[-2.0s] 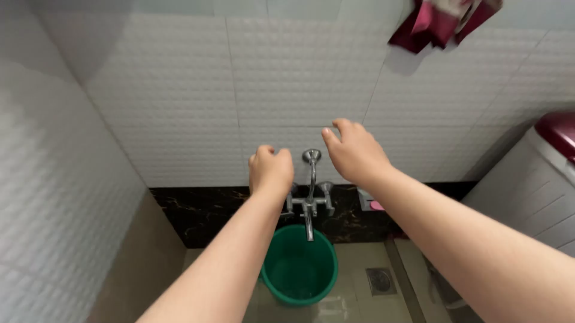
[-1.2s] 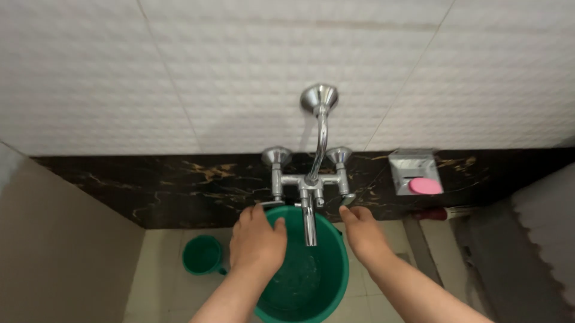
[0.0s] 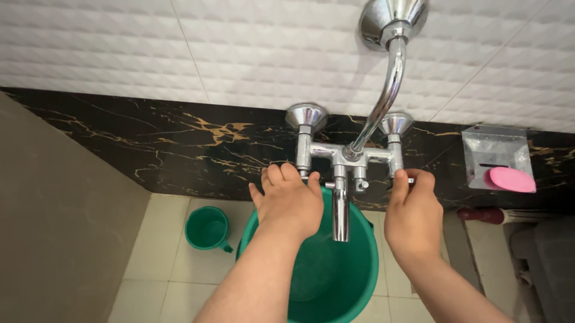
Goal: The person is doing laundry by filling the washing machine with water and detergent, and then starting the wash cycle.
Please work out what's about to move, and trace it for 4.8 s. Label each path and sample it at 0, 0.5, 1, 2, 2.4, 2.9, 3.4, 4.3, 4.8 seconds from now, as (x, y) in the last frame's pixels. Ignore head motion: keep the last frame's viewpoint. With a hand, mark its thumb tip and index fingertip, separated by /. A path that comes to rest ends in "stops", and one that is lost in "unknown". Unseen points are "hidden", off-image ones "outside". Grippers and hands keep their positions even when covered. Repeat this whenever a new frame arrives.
right hand: (399, 173)/(407, 178) (414, 171)/(412, 177) (420, 169)/(413, 176) (427, 172)/(410, 176) (428, 172)/(410, 176) (384, 232)/(380, 217) (345, 251)/(338, 236) (339, 243)/(336, 232) (351, 247)/(347, 235)

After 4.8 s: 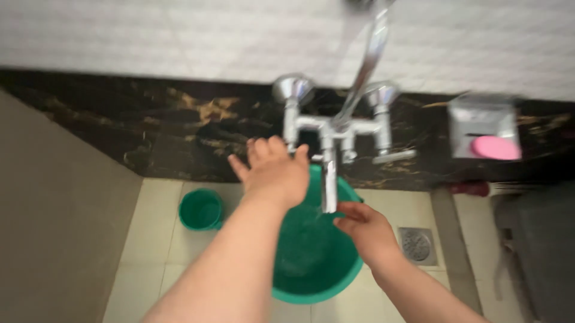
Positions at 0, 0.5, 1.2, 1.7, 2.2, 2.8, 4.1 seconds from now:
left hand: (301, 148)/(273, 143) (545, 141)/(498, 77) unknown
right hand: (340, 222)/(337, 211) outside/(568, 178) unknown

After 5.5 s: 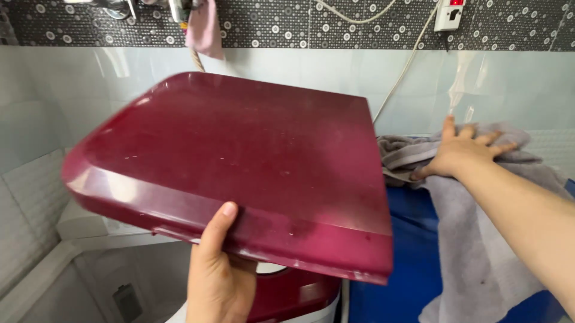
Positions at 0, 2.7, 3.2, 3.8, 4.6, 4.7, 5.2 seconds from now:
maroon washing machine lid: (243, 166) (476, 133) (475, 133) (491, 150) (491, 150) (491, 150) hidden
grey-mauve towel: (476, 202) hidden outside outside (419, 209) (346, 221) outside
left hand: (227, 205)/(228, 192) (465, 138)/(470, 145) (491, 154)/(502, 160) (527, 187)/(509, 211) (327, 289)/(341, 295) (266, 293)/(281, 299) outside

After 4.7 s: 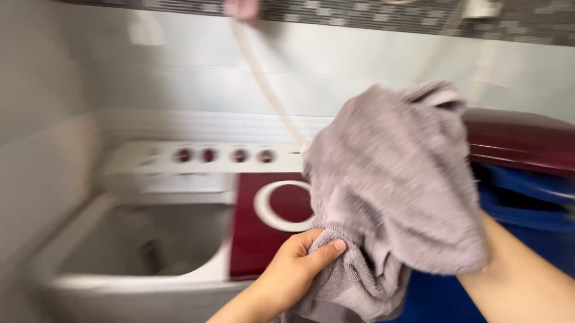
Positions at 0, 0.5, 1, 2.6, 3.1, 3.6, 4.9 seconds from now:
grey-mauve towel: (391, 197) (65, 253) outside (169, 187) (164, 275) (164, 275) hidden
left hand: (340, 246)/(349, 253) outside outside (153, 222)/(143, 217) (151, 218)/(126, 215) (124, 232)/(106, 232) unknown
right hand: (418, 187)/(401, 187) (84, 144)/(68, 152) (54, 145)/(54, 159) (176, 112)/(170, 116) (238, 166)/(258, 156) (214, 178)/(222, 164) unknown

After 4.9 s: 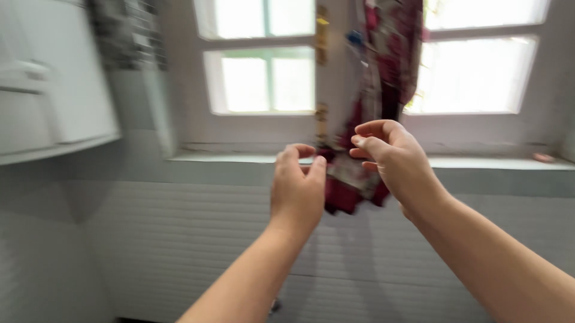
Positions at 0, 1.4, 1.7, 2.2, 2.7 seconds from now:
left hand: (321, 158)/(311, 151) outside outside outside outside
right hand: (361, 137)/(358, 130) outside outside outside outside

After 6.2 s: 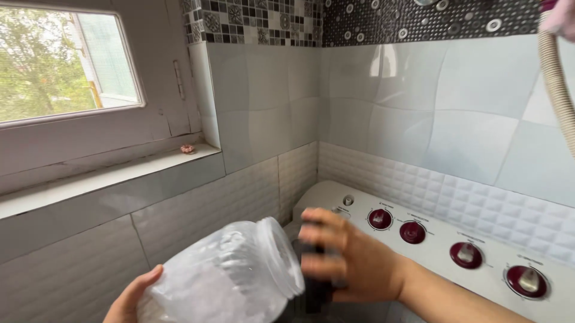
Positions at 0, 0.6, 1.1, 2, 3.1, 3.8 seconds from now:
clear plastic detergent jar: (220, 278) (247, 266) (257, 262) (255, 252) (217, 272) (246, 280)
black jar lid: (313, 274) (330, 291) (336, 298) (331, 295) (348, 261) (372, 239)
left hand: (150, 284)/(160, 273) (217, 231)/(208, 232) (229, 227)/(218, 217) (213, 219)/(208, 230) (164, 278)/(183, 272) (192, 280)/(211, 278)
right hand: (318, 305)/(298, 239) (353, 264)/(331, 264) (355, 267)/(322, 268) (359, 271)/(321, 268) (363, 236)/(342, 242) (400, 220)/(360, 219)

